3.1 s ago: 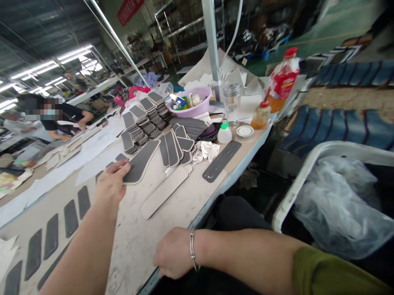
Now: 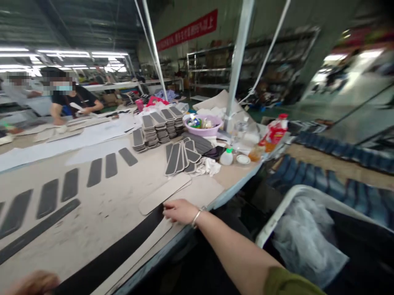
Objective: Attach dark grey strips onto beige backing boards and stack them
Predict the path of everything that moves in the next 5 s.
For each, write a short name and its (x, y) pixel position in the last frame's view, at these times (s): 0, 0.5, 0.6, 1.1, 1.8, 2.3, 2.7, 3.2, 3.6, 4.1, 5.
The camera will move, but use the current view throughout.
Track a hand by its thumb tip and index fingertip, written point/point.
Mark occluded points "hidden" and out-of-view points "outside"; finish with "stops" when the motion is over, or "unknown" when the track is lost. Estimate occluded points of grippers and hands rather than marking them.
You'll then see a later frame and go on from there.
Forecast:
dark grey strip: (117, 254) (123, 248) (129, 246) (141, 248) (150, 244) (148, 246) (149, 246) (151, 243) (150, 244) (142, 251) (154, 239)
beige backing board: (137, 258) (137, 258) (137, 258) (137, 258) (137, 258) (137, 258) (137, 258) (137, 258) (137, 258) (136, 255) (151, 242)
right hand: (167, 213)/(165, 215) (166, 215)/(165, 209) (166, 215)/(168, 211) (169, 219)/(171, 218) (169, 219)/(171, 219) (171, 219)/(171, 218) (171, 218)/(171, 218) (171, 219)/(171, 218) (171, 215)/(172, 212) (128, 291)/(130, 249) (156, 249)/(159, 217)

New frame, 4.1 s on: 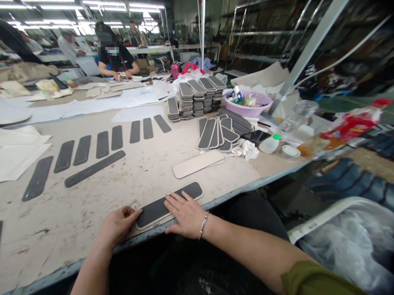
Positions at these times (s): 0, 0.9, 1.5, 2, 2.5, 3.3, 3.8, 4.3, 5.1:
dark grey strip: (166, 206) (176, 201) (163, 201) (183, 166) (199, 137) stops
beige backing board: (166, 208) (175, 202) (166, 202) (185, 164) (199, 137) stops
dark grey strip: (1, 232) (1, 232) (1, 232) (1, 232) (1, 232) (1, 232) (1, 232) outside (119, 223)
beige backing board: (198, 163) (198, 163) (198, 163) (198, 163) (198, 163) (193, 191) (188, 194) (187, 194) (182, 199)
left hand: (142, 209)/(133, 221) (161, 227)/(156, 203) (151, 208)/(149, 196) unknown
right hand: (166, 232)/(165, 202) (187, 209)/(189, 184) (188, 195)/(193, 176) (191, 238)/(191, 231) (195, 234)/(196, 227) (186, 212)/(178, 206) (189, 213)/(182, 199) (189, 214)/(181, 198) (189, 190)/(185, 184)

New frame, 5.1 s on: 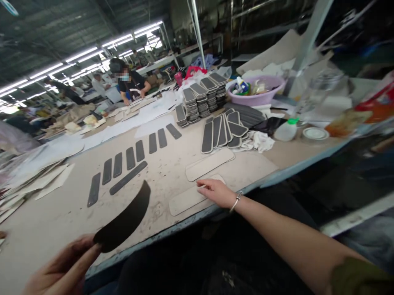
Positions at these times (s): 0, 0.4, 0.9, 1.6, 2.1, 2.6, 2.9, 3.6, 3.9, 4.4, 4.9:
dark grey strip: (132, 221) (173, 200) (193, 194) stops
right hand: (198, 189)/(195, 184) (206, 174)/(204, 180) (220, 179)/(225, 183) (223, 184)/(224, 187) stops

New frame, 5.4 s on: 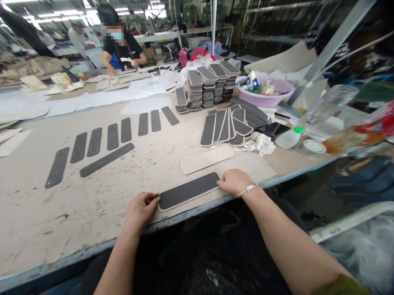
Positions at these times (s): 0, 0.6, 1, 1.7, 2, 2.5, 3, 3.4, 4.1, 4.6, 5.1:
dark grey strip: (189, 191) (189, 189) (187, 190) (189, 185) (186, 187) (180, 189) (175, 197) (180, 199) (193, 189) (179, 176) (207, 124)
beige backing board: (189, 193) (187, 192) (187, 192) (190, 187) (190, 189) (185, 191) (180, 199) (186, 200) (196, 189) (181, 176) (207, 124)
left hand: (158, 198)/(157, 197) (158, 198)/(156, 198) (159, 197)/(156, 197) (194, 208)/(188, 186) (173, 217)/(169, 194) (171, 201)/(167, 185) (167, 208)/(164, 209) (181, 211)/(175, 210) (201, 201)/(196, 197) (200, 182)/(196, 178) (222, 123)/(212, 123)
right hand: (220, 181)/(226, 185) (210, 173)/(210, 158) (192, 202)/(193, 179) (203, 189)/(211, 168) (202, 189)/(210, 168) (213, 183)/(215, 161) (213, 168)/(210, 164) (221, 163)/(221, 171) (235, 150)/(241, 162) (246, 144)/(242, 138) (216, 167)/(211, 171)

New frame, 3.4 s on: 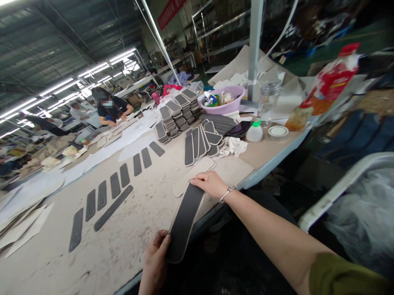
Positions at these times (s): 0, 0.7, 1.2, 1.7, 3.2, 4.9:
dark grey strip: (185, 221) (194, 208) (178, 200) (189, 143) stops
beige backing board: (185, 221) (194, 207) (178, 200) (189, 143) stops
dark grey strip: (113, 208) (113, 208) (113, 208) (113, 208) (115, 206) (159, 222)
beige backing board: (191, 175) (191, 175) (191, 175) (194, 175) (180, 219) (179, 222)
left hand: (171, 235)/(170, 235) (188, 220)/(187, 217) (180, 204)/(179, 200) (189, 145)/(184, 147) (95, 234)/(96, 236) (125, 256)/(122, 251)
right hand: (192, 181)/(196, 188) (200, 166)/(209, 174) (205, 159)/(204, 154) (188, 187)/(188, 191) (189, 213)/(181, 212) (189, 184)/(187, 185)

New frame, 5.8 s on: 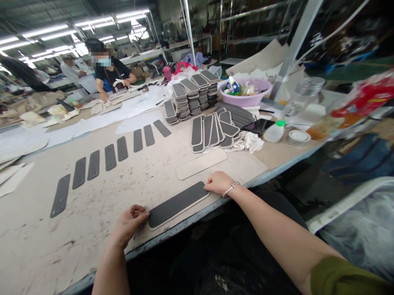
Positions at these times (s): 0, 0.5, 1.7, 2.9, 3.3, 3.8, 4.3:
left hand: (151, 213)/(143, 212) (148, 215)/(144, 214) (149, 214)/(144, 215) (149, 214)/(145, 213) (142, 210)/(137, 207) (175, 217)/(170, 197) (164, 220)/(161, 201)
right hand: (207, 187)/(209, 190) (205, 188)/(209, 192) (207, 188)/(209, 191) (186, 217)/(183, 192) (191, 211)/(190, 186) stops

